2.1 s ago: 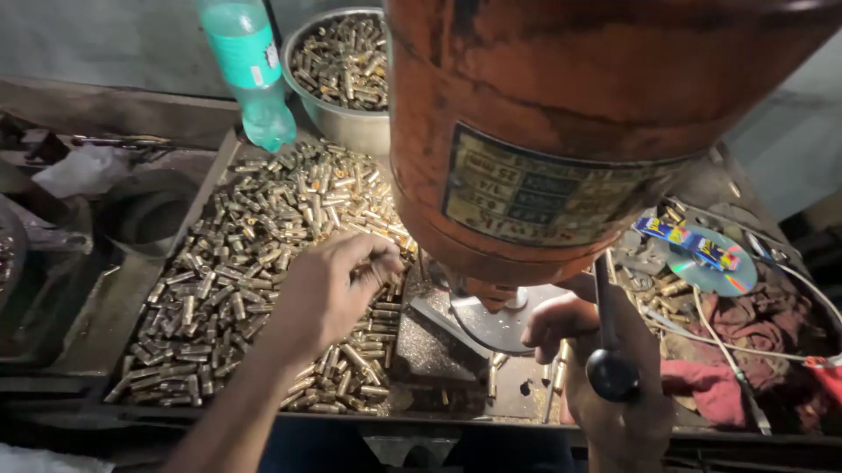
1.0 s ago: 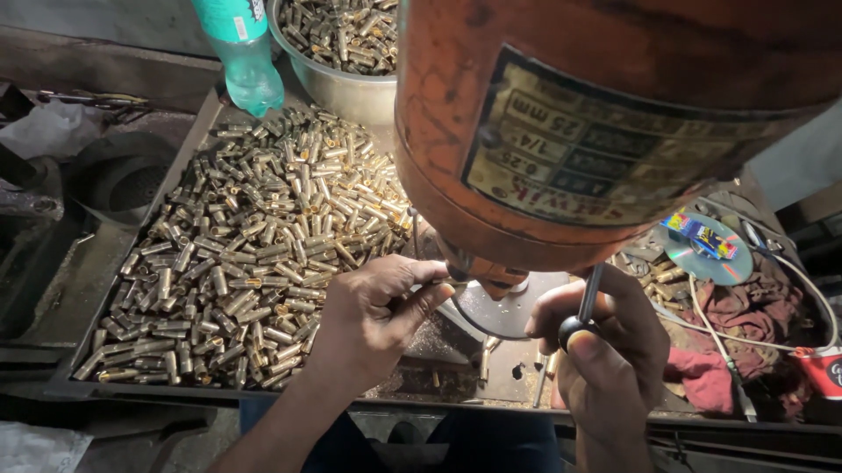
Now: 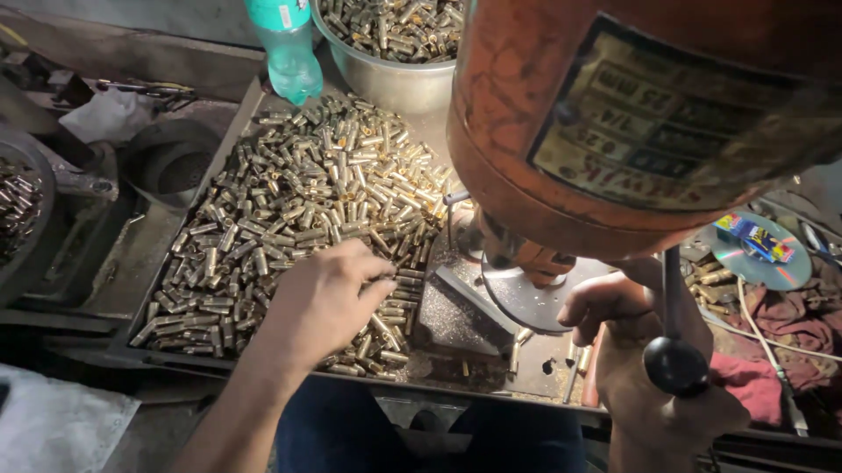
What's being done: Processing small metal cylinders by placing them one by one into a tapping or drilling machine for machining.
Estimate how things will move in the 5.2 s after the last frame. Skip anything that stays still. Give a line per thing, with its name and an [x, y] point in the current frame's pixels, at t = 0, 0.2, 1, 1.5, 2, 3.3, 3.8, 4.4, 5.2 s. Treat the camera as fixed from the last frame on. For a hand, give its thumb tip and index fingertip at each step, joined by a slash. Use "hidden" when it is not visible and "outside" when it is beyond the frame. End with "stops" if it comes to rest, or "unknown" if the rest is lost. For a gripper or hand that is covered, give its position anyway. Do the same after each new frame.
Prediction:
drill feed lever with black ball knob: [675, 364] [680, 369] [665, 366] [614, 331] [665, 365] [673, 368] [624, 339] [668, 364] [667, 364]
left hand: [396, 280]/[391, 271] [385, 293]/[370, 292] [474, 281]/[475, 260] [473, 281]/[473, 258] [470, 283]/[474, 259] [469, 280]/[471, 262] [479, 279]/[470, 261] [475, 281]/[475, 260] [380, 271]/[378, 270]
right hand: [747, 409]/[614, 254] [751, 407]/[627, 243] [761, 425]/[595, 283] [632, 344]/[613, 273] [709, 385]/[609, 278] [778, 447]/[607, 251] [647, 348]/[617, 257] [750, 411]/[602, 263] [747, 409]/[620, 257]

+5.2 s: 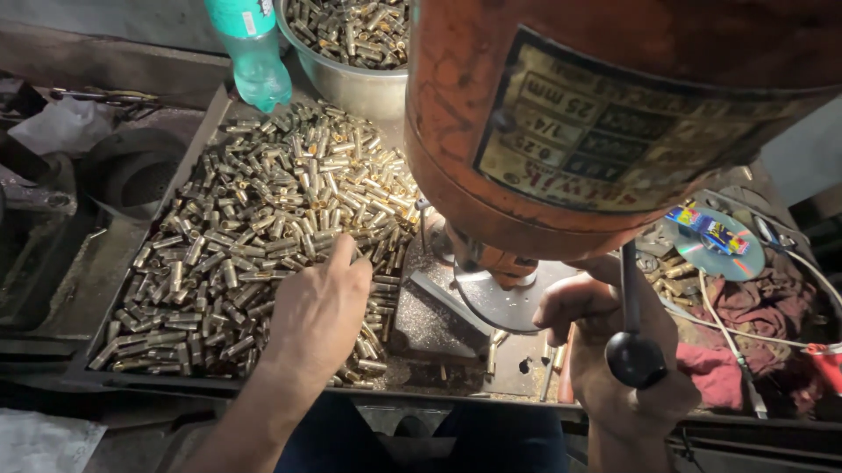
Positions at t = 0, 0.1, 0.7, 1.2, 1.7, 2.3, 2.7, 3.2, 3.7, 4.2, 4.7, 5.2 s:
drill feed lever with black ball knob: [635, 359] [637, 360] [634, 361] [598, 347] [572, 314] [635, 359] [632, 358] [633, 359] [632, 362] [609, 356] [581, 316] [632, 361]
small brass cylinder: hidden hidden hidden hidden hidden hidden hidden hidden [438, 282] [452, 279] [453, 281] [423, 259]
left hand: [358, 278]/[356, 277] [353, 279]/[355, 274] [433, 281]/[426, 264] [449, 281]/[443, 266] [450, 284]/[444, 266] [369, 228]/[375, 233] [366, 243]/[371, 244] [358, 262]/[361, 267] [428, 291]/[427, 274] [448, 289]/[442, 269] [448, 289]/[441, 269] [404, 258]/[408, 245]
right hand: [707, 398]/[590, 257] [707, 394]/[588, 259] [689, 361]/[585, 264] [619, 354]/[577, 257] [582, 321]/[591, 249] [719, 422]/[586, 248] [706, 406]/[576, 251] [723, 413]/[576, 251] [711, 369]/[584, 262] [619, 355]/[579, 239] [549, 324]/[565, 235] [740, 367]/[580, 224]

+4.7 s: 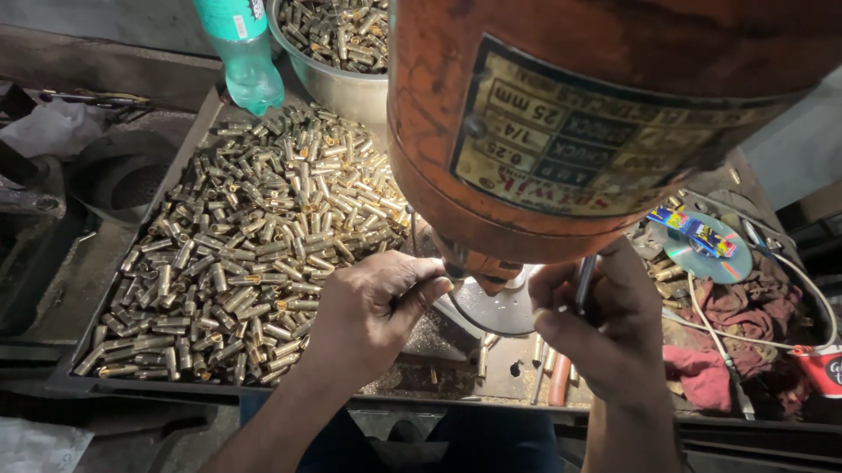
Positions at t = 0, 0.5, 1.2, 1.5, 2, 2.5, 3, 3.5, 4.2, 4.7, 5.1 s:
drill feed lever with black ball knob: [576, 311] [626, 355] [621, 356] [623, 352] [591, 334] [572, 310] [628, 353] [631, 354] [619, 353] [579, 325] [568, 310]
small brass cylinder: [450, 279] [420, 257] hidden hidden hidden hidden hidden hidden hidden hidden hidden
left hand: [445, 286]/[439, 267] [402, 256]/[406, 243] [383, 259]/[381, 251] [435, 282]/[434, 260] [451, 283]/[443, 263] [451, 284]/[445, 266] [355, 211]/[362, 215] [374, 241]/[379, 241] [441, 282]/[440, 265] [448, 287]/[441, 270] [448, 289]/[442, 270]
right hand: [545, 319]/[560, 232] [730, 358]/[575, 222] [707, 392]/[552, 277] [710, 397]/[580, 288] [585, 334]/[575, 222] [559, 319]/[562, 243] [704, 381]/[584, 276] [696, 385]/[583, 272] [698, 379]/[570, 233] [570, 331]/[567, 232] [561, 322]/[561, 226]

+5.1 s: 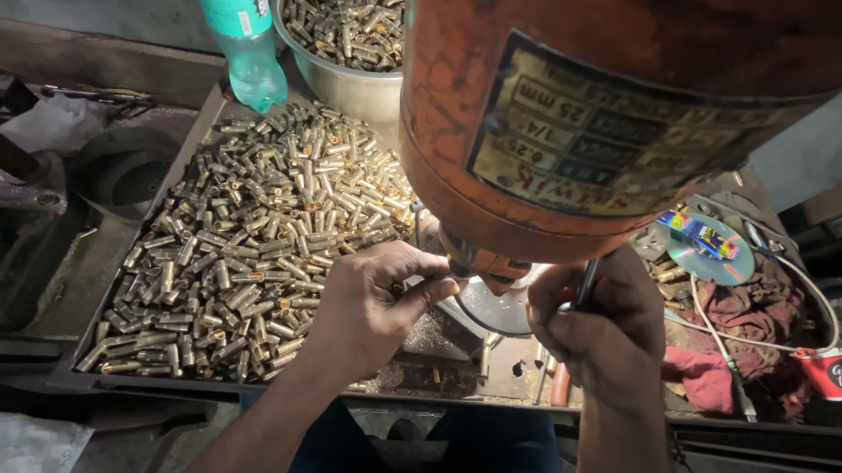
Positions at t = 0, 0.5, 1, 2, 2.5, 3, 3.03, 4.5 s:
drill feed lever with black ball knob: [571, 311] [628, 357] [634, 360] [611, 353] [570, 310] [631, 360] [632, 360] [616, 354]
small brass cylinder: [455, 279] [431, 252] hidden hidden hidden hidden hidden hidden
left hand: [451, 289]/[445, 270] [414, 253]/[417, 245] [366, 235]/[368, 236] [446, 285]/[442, 264] [446, 286]/[442, 266] [381, 231]/[386, 229] [369, 220]/[375, 220] [444, 282]/[440, 262]
right hand: [564, 323]/[565, 227] [719, 391]/[570, 282] [694, 360]/[571, 264] [639, 348]/[580, 219] [566, 323]/[557, 258] [696, 375]/[582, 232] [694, 373]/[581, 234] [663, 350]/[572, 233]

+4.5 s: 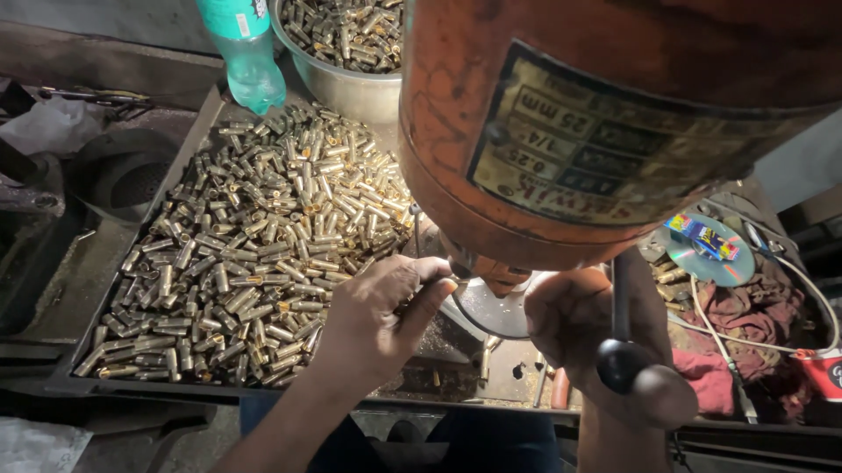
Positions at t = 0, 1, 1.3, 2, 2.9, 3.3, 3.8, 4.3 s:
drill feed lever with black ball knob: [622, 364] [636, 365] [634, 365] [632, 367] [573, 316] [633, 366] stops
small brass cylinder: hidden hidden [386, 245] [445, 277] [455, 280] hidden hidden hidden
left hand: [447, 289]/[443, 269] [383, 242]/[390, 241] [386, 255]/[381, 251] [437, 287]/[440, 263] [451, 291]/[445, 274] [362, 208]/[371, 212] [366, 220]/[373, 220] [365, 228]/[373, 221]
right hand: [671, 362]/[576, 239] [722, 386]/[590, 230] [712, 385]/[591, 224] [709, 378]/[588, 239] [576, 323]/[574, 244] [698, 367]/[583, 240] [686, 368]/[587, 239] [688, 365]/[586, 241]

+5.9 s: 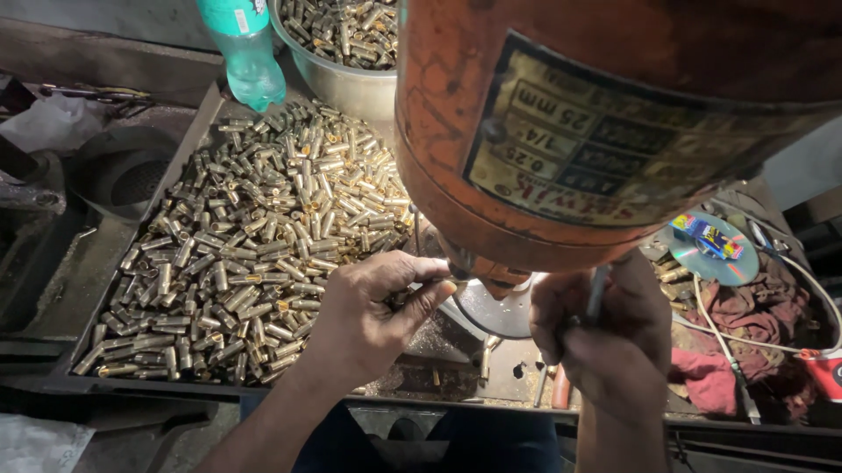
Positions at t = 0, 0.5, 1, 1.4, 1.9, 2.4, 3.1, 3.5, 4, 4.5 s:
drill feed lever with black ball knob: [585, 325] [648, 384] [641, 380] [636, 378] [626, 382] [638, 382] [586, 344] [565, 317] [631, 374] [636, 376]
small brass cylinder: hidden hidden hidden hidden hidden [422, 279] [448, 278] [448, 280] hidden hidden
left hand: [445, 290]/[444, 268] [382, 124]/[390, 143] outside [311, 178]/[301, 160] [318, 202]/[301, 192] [417, 295]/[424, 267] [441, 289]/[444, 267] [442, 292]/[444, 270] [378, 250]/[385, 237] [358, 237]/[360, 232]
right hand: [595, 332]/[575, 252] outside/[583, 347] unknown

